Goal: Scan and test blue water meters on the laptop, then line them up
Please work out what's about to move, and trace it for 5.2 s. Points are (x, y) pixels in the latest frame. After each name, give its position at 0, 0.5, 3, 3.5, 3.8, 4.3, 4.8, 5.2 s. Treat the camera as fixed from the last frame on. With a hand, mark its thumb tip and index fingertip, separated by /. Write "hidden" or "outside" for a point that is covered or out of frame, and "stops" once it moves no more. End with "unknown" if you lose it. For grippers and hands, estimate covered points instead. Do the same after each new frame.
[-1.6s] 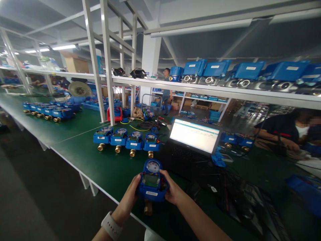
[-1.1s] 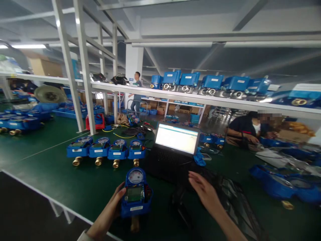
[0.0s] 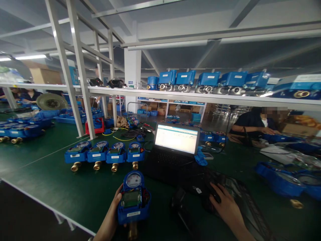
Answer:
black handheld barcode scanner: (179, 204) (179, 204) hidden hidden hidden (192, 204) (187, 198) (187, 198)
left hand: (123, 191)/(123, 186) (121, 190)/(123, 186) (119, 196)/(126, 184) (121, 193)/(125, 184) stops

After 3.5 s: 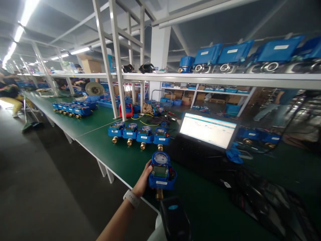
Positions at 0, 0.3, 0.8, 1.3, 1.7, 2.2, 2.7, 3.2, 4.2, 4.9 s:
black handheld barcode scanner: hidden hidden (217, 193) (212, 187) stops
black computer mouse: (243, 185) (243, 185) (243, 185) (251, 189) stops

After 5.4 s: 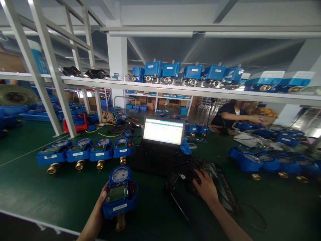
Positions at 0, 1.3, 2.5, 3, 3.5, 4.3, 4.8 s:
black handheld barcode scanner: (172, 184) (172, 184) hidden hidden (163, 206) (168, 184) (168, 184)

